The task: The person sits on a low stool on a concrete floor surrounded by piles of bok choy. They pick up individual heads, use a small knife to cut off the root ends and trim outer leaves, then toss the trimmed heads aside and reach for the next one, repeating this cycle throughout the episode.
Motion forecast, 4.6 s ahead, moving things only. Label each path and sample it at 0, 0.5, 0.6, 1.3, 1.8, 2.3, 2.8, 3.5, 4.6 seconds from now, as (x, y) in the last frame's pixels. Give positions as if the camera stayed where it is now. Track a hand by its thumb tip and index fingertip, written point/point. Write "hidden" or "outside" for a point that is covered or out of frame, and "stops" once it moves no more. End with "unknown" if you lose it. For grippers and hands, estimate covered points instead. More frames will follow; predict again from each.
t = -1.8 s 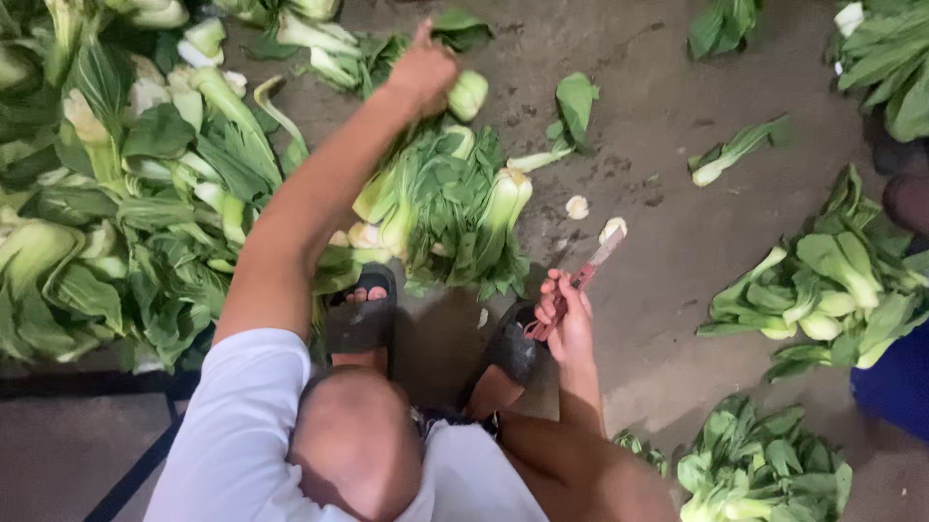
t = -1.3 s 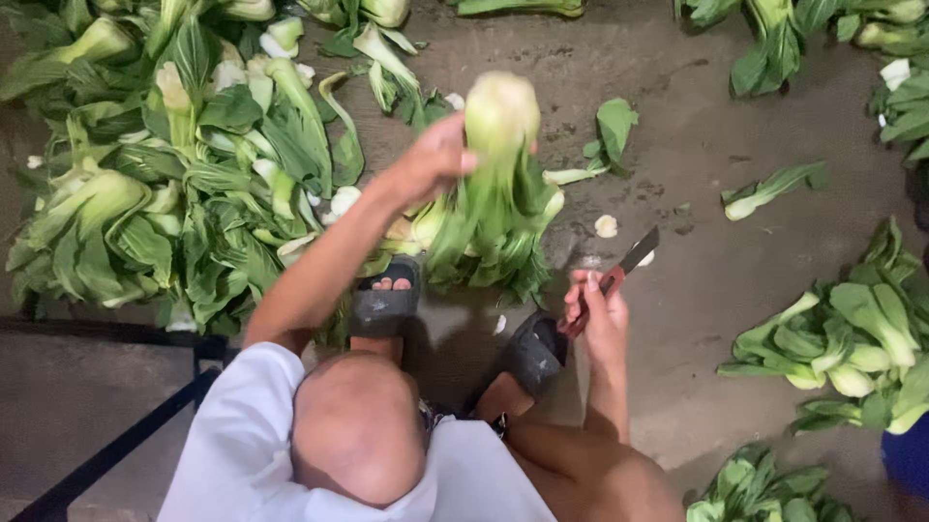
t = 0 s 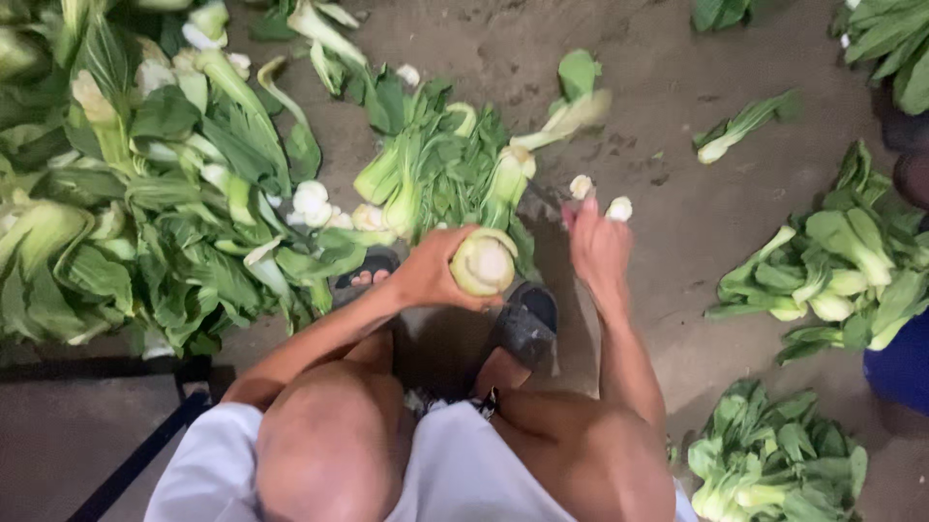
small red-handled knife: (572, 210) (567, 213) (557, 260) (535, 215) (533, 257) (511, 273) (500, 281) (529, 263) hidden
bok choy head: (483, 262) (516, 245) (522, 249) hidden hidden hidden hidden hidden hidden
bok choy head: (505, 188) (505, 188) (505, 188) (505, 188) (492, 236) (474, 246) (473, 248) (473, 261) (805, 468)
left hand: (492, 300)/(498, 241) (428, 215)/(436, 195) (382, 203)/(386, 196) (432, 236)/(411, 191) (502, 261)/(492, 204) (490, 287)/(485, 233) (482, 291)/(482, 236) (480, 275)/(485, 236) (283, 202)/(236, 165)
right hand: (581, 207)/(567, 233) (557, 225)/(531, 218) (589, 238)/(564, 231) (518, 212)/(534, 212) (494, 274)/(515, 254) (533, 264)/(525, 276) (526, 256)/(510, 279) (522, 264)/(514, 264) (708, 369)/(695, 349)

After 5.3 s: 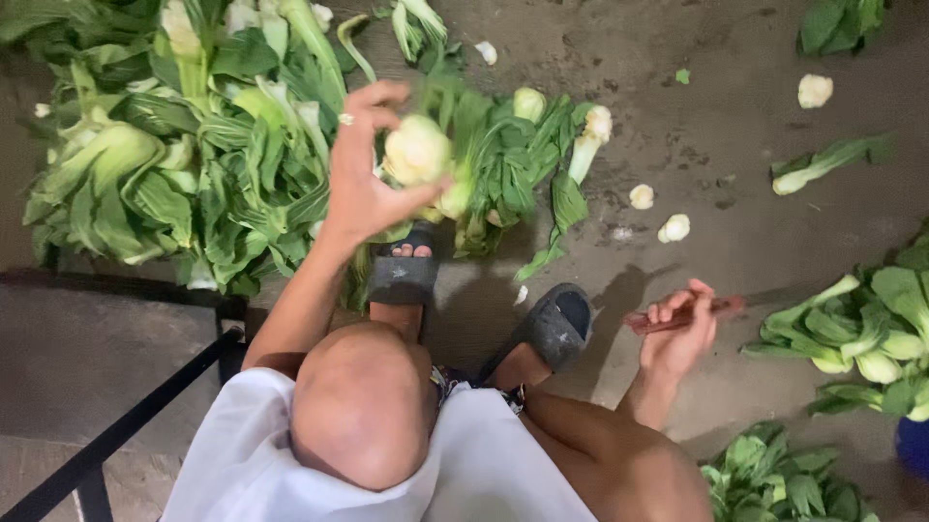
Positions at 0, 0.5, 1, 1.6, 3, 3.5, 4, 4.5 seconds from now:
small red-handled knife: (690, 313) (561, 267) (539, 269) (561, 254) (693, 352) (605, 265) (621, 269) (561, 268)
bok choy head: (424, 148) (514, 222) (518, 240) (519, 246) (701, 312) (872, 458) stops
bok choy head: (464, 168) (464, 168) (464, 168) (464, 168) (464, 168) (464, 168) (424, 140) (488, 215)
left hand: (443, 182)/(396, 133) (527, 271)/(515, 190) (523, 289)/(515, 220) (522, 245)/(523, 215) (315, 122)/(278, 92) (405, 198)/(382, 172) (359, 142)/(374, 71) (495, 264)/(492, 180)
right hand: (706, 300)/(691, 289) (565, 270)/(570, 272) (539, 271)/(551, 274) (544, 269)/(546, 249) (688, 347)/(686, 324) (580, 268)/(574, 260) (607, 269)/(590, 261) (558, 278)/(567, 273)

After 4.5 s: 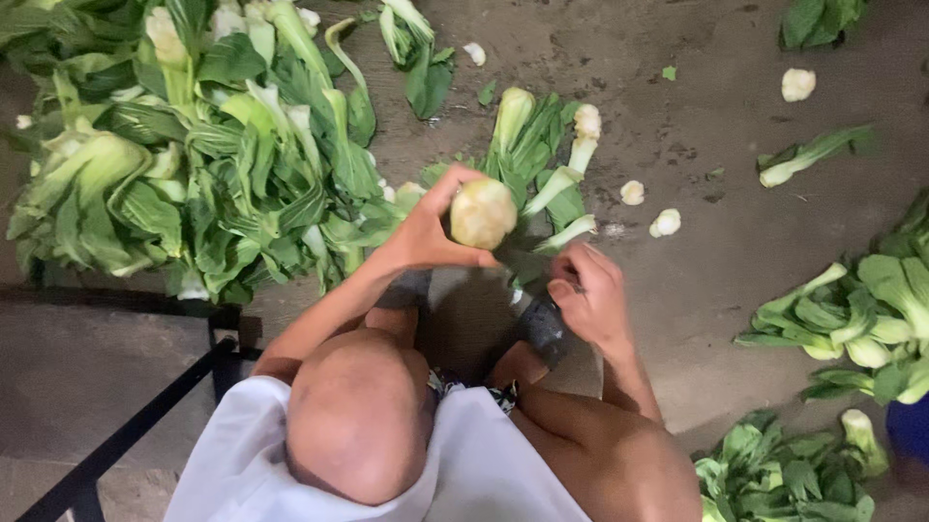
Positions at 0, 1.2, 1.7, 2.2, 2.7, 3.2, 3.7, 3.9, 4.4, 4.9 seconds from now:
small red-handled knife: (556, 265) (555, 239) (546, 259) (609, 300) (662, 334) (650, 288) (576, 252) (553, 257) (558, 243) (585, 236)
bok choy head: (482, 215) (497, 248) (504, 251) (744, 440) hidden hidden hidden hidden hidden hidden
bok choy head: (511, 128) (511, 128) (511, 128) (511, 128) (505, 126) (486, 154) (524, 210) (524, 220) (523, 238) (542, 248)
left hand: (490, 264)/(485, 180) (510, 292)/(508, 226) (502, 255)/(499, 208) (357, 151)/(310, 113) (515, 125)/(481, 126) (469, 139)/(505, 129) (526, 268)/(535, 201) (530, 260)/(534, 212) (526, 271)/(529, 232) (488, 194)/(505, 200)
right hand: (554, 275)/(562, 270) (567, 234)/(562, 251) (515, 275)/(515, 245) (660, 332)/(649, 317) (675, 334)/(666, 323) (648, 282)/(627, 275) (580, 254)/(588, 255) (551, 253)/(567, 256) (571, 243)/(569, 246) (553, 243)/(547, 226)

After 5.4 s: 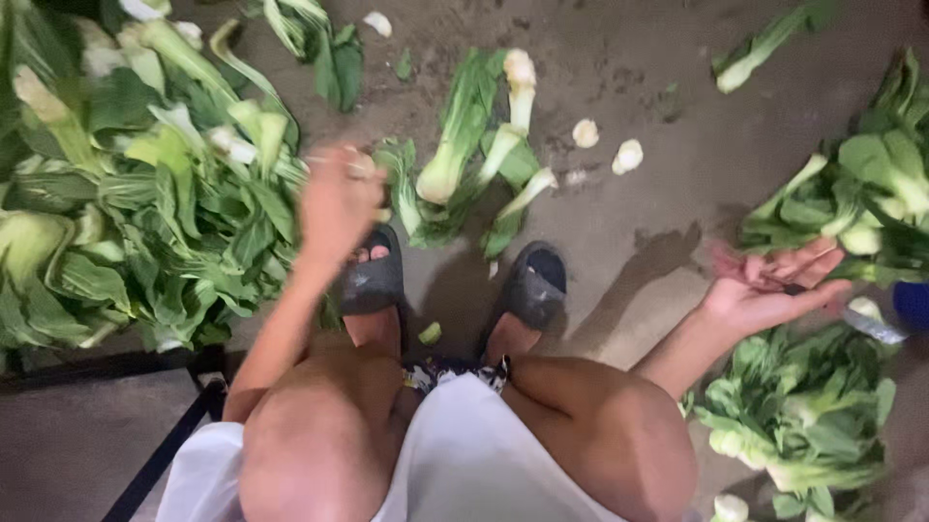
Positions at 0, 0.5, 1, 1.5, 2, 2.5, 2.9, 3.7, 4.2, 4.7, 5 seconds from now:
small red-handled knife: (806, 294) (661, 216) (541, 228) (497, 233) (533, 200) (538, 203) (573, 223) (636, 260) (637, 244) (597, 237) (596, 199)
bok choy head: (454, 142) (426, 164) (404, 222) (433, 217) (445, 228) (502, 233) (829, 410) hidden hidden hidden hidden
bok choy stalk with root stub: (520, 87) (520, 87) (520, 87) (520, 87) (520, 87) (520, 87) (520, 87) (468, 56) (240, 128) hidden hidden
loose bok choy leaf: (518, 209) (518, 209) (518, 209) (518, 209) (518, 209) (518, 209) (518, 209) (445, 136) hidden hidden hidden
left hand: (379, 172)/(354, 148) (444, 196)/(411, 146) (482, 238)/(466, 155) (490, 250)/(482, 184) (490, 259)/(480, 195) (458, 184)/(464, 182) (514, 238)/(519, 203) (437, 125)/(459, 92) (220, 194)/(247, 154) (240, 210)/(189, 182) (389, 231)/(387, 203)
right hand: (826, 273)/(811, 245) (647, 209)/(629, 208) (547, 222)/(546, 225) (517, 206)/(520, 226) (544, 184)/(556, 199) (522, 227)/(520, 201) (669, 294)/(655, 279) (629, 255)/(618, 251) (634, 238)/(620, 233) (601, 224)/(590, 214) (592, 186)/(578, 177)

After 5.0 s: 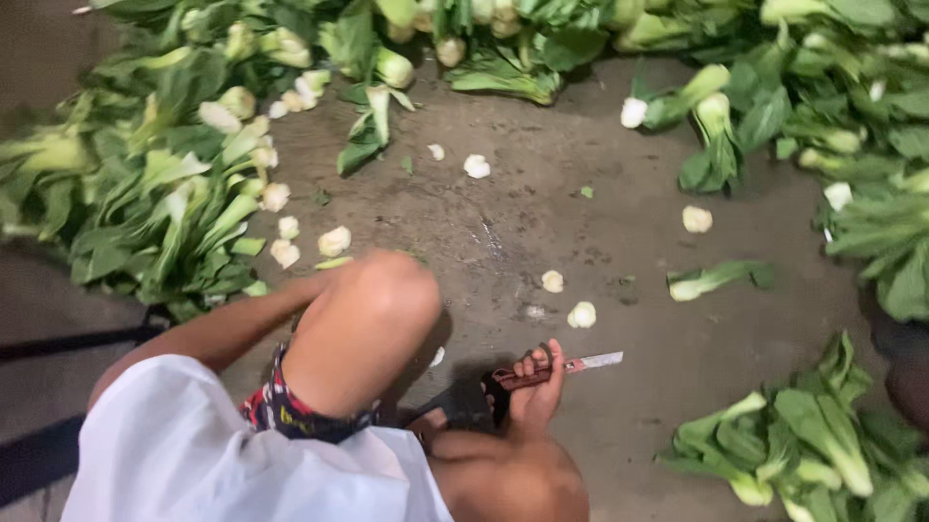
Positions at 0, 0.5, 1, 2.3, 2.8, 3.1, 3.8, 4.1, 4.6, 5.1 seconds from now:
small red-handled knife: (563, 368) (580, 363) (536, 416) (670, 286) (645, 248) (632, 228) (597, 175) (627, 200) (675, 242) (557, 262)
bok choy head: hidden hidden hidden hidden hidden hidden (668, 87) (668, 87) (680, 92) (584, 110)
bok choy head: (714, 133) (714, 133) (714, 133) (714, 133) (705, 143) (695, 150) (551, 200) (484, 215) (479, 237) hidden
bok choy head: (688, 96) (688, 96) (688, 96) (688, 96) (693, 80) (692, 84) (559, 148) (488, 152) hidden hidden
leafy bunch of bok choy: hidden hidden hidden hidden hidden hidden (618, 220) (581, 227) (563, 230) (563, 230)
left hand: (371, 303)/(384, 283) (370, 346)/(386, 345) (397, 312)/(408, 312) (555, 183)/(563, 163) (675, 161)/(660, 125) (663, 168)/(655, 129) (537, 212)/(532, 179) (468, 206)/(471, 168) (671, 132)/(692, 73) (563, 140)/(582, 111)
right hand: (563, 355)/(553, 341) (584, 352)/(575, 342) (548, 403)/(539, 400) (645, 262)/(652, 256) unknown

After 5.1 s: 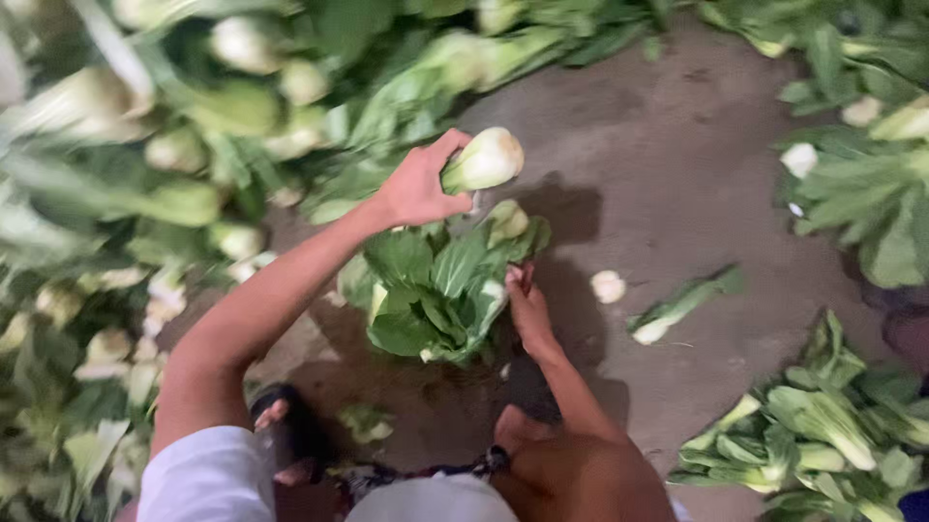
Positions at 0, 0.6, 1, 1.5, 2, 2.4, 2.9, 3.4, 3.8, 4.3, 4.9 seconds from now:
small red-handled knife: (523, 273) (565, 324) (545, 368) (511, 453) (478, 426) (423, 451) (443, 422) (448, 409) (539, 458) outside (427, 436)
bok choy head: (476, 165) (334, 303) (320, 380) (384, 442) (356, 408) (396, 418) (379, 439) (410, 407) (503, 438) hidden hidden
left hand: (469, 199)/(476, 148) (373, 350)/(370, 263) (350, 439)/(370, 348) (384, 489)/(435, 438) (378, 435)/(383, 374) (406, 456)/(419, 404) (390, 488)/(407, 424) (402, 385)/(421, 370) (414, 393)/(412, 354) (286, 290)/(294, 256) (383, 445)/(384, 353)
right hand: (508, 274)/(506, 265) (537, 325)/(533, 302) (519, 368)/(533, 368) (508, 464)/(493, 465) (460, 431)/(464, 428) (444, 437)/(443, 451) (460, 411)/(454, 421) (425, 421)/(441, 391) (528, 426)/(510, 410) outside (443, 429)/(443, 433)

